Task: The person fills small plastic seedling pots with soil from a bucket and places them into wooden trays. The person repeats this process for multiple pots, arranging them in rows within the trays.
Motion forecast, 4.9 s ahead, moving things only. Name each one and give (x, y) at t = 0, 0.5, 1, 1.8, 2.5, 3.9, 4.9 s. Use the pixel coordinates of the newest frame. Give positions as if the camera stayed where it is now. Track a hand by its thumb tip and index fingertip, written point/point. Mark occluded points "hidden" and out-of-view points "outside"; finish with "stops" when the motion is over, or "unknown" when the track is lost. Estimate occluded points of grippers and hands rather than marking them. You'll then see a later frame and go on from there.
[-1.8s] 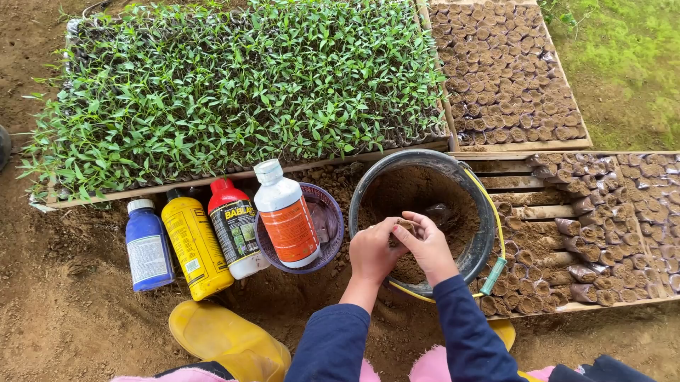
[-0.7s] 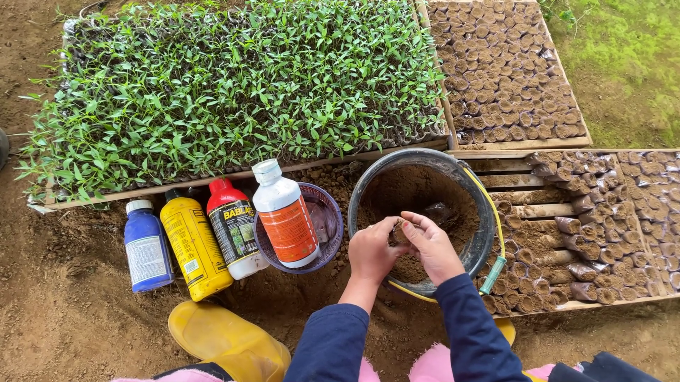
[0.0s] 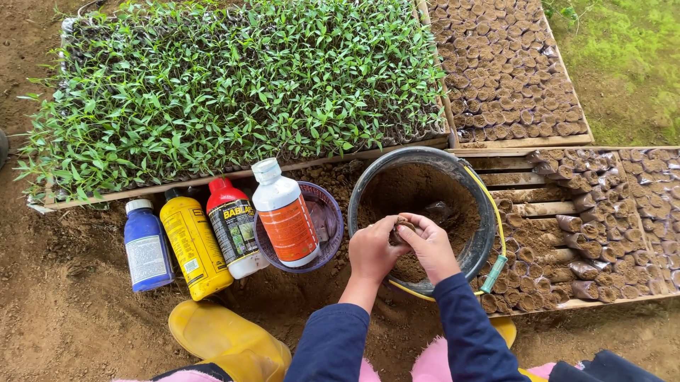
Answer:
right hand: (400, 227)/(403, 216) (401, 230)/(404, 215) (406, 224)/(405, 215) (405, 230)/(406, 218) (402, 253)/(403, 243) (408, 225)/(415, 207) (407, 220)/(412, 210)

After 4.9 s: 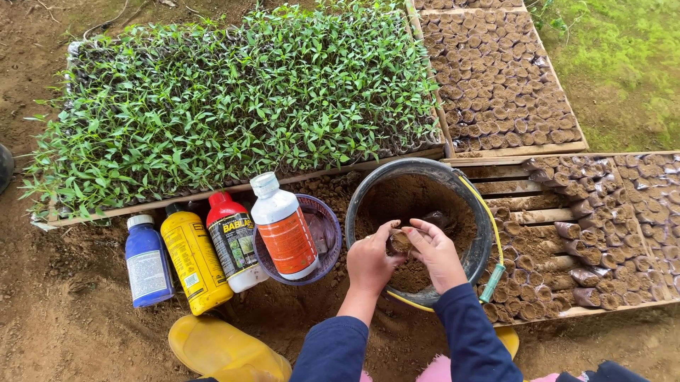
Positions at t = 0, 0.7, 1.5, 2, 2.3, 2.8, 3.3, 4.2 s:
small soil-filled plastic seedling pot: (399, 241) (398, 241) (397, 242) (424, 235) (489, 205) (555, 228) (525, 243) (531, 242)
left hand: (405, 252)/(395, 224) (404, 250)/(395, 223) (405, 251)/(394, 222) (412, 250)/(402, 227) (397, 241)/(387, 262) (380, 238)/(369, 260) (386, 229)/(377, 255) (388, 231)/(376, 252)
right hand: (404, 230)/(409, 220) (397, 240)/(408, 224) (394, 241)/(395, 231) (411, 240)/(420, 222) (480, 216)/(474, 199) (544, 226)/(544, 223) (521, 243)/(519, 240) (542, 227)/(541, 228)

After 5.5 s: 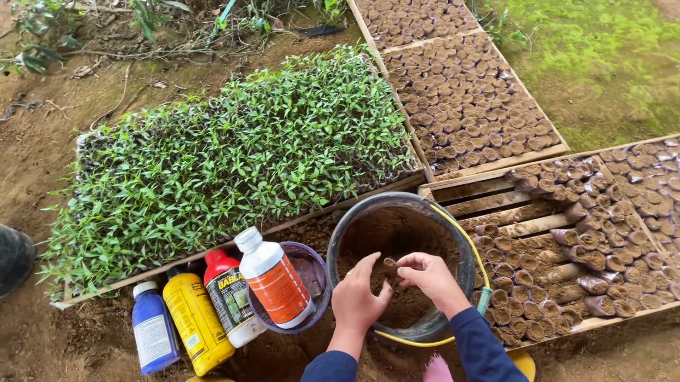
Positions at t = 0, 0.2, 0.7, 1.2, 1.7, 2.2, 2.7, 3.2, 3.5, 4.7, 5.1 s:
small soil-filled plastic seedling pot: (392, 266) (388, 274) (386, 277) stops
left hand: (385, 283)/(377, 254) (388, 290)/(382, 256) (388, 283)/(379, 269) (384, 283)/(377, 278) (390, 286)/(382, 270) (387, 283)/(382, 267) (387, 285)/(382, 262) (387, 285)/(382, 262) (384, 284)/(381, 261) (387, 278)/(385, 272) (385, 277)/(383, 279)
right hand: (398, 272)/(397, 267) (400, 277)/(394, 269) (394, 284)/(383, 267) (396, 290)/(394, 293) (412, 279)/(411, 273) (409, 298)/(403, 293) (399, 277)/(387, 271) (404, 267)/(391, 265) (398, 289)/(396, 281) (398, 297)/(392, 289) (403, 291)/(393, 280)

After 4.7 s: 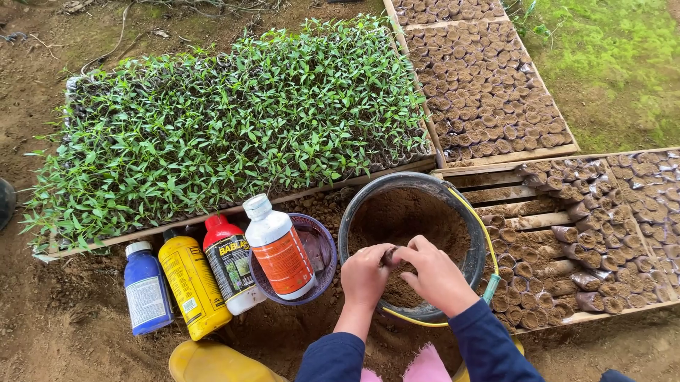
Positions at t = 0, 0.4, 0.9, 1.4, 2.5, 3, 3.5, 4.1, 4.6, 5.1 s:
right hand: (406, 275)/(401, 267) (412, 270)/(404, 258) (407, 265)/(407, 267) (406, 252)/(400, 243) (409, 250)/(399, 246) (405, 251)/(396, 246) (402, 242)/(401, 242) (397, 253)/(397, 235) (414, 240)/(410, 234) (404, 289)/(401, 284)

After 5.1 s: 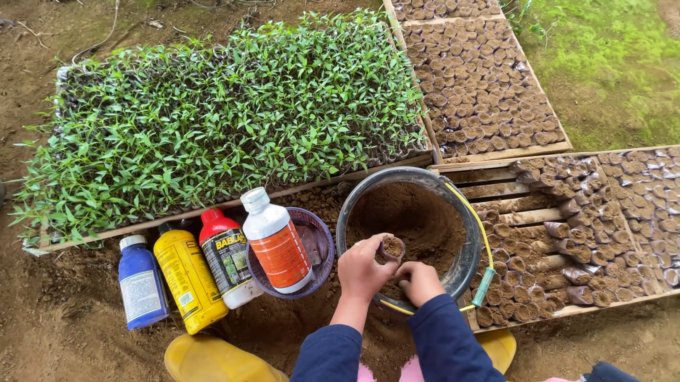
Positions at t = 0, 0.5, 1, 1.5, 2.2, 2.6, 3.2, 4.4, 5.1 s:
right hand: (401, 284)/(397, 278) (411, 253)/(407, 238) (409, 249)/(400, 236) (387, 247)/(399, 232) (397, 248)/(405, 227) (409, 249)/(407, 242) (406, 277)/(403, 274) (388, 236)/(396, 225) (394, 286)/(389, 281)

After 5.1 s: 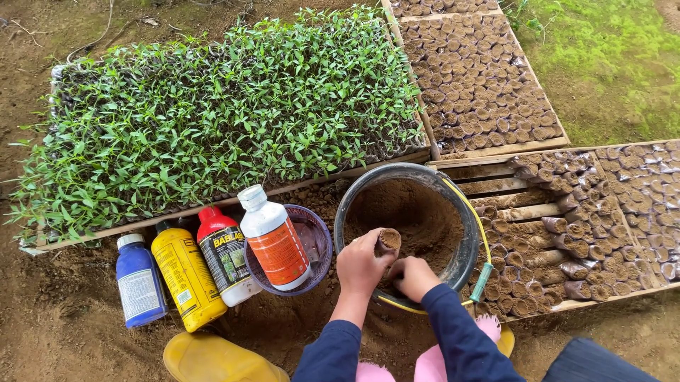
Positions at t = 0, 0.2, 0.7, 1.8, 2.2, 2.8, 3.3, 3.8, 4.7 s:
right hand: (393, 282)/(388, 277) (414, 261)/(404, 253) (403, 238)/(393, 227) (389, 237)/(396, 226) (383, 235)/(392, 222) (387, 237)/(395, 224) (393, 236)/(402, 225) (387, 235)/(394, 227) (403, 237)/(407, 231)

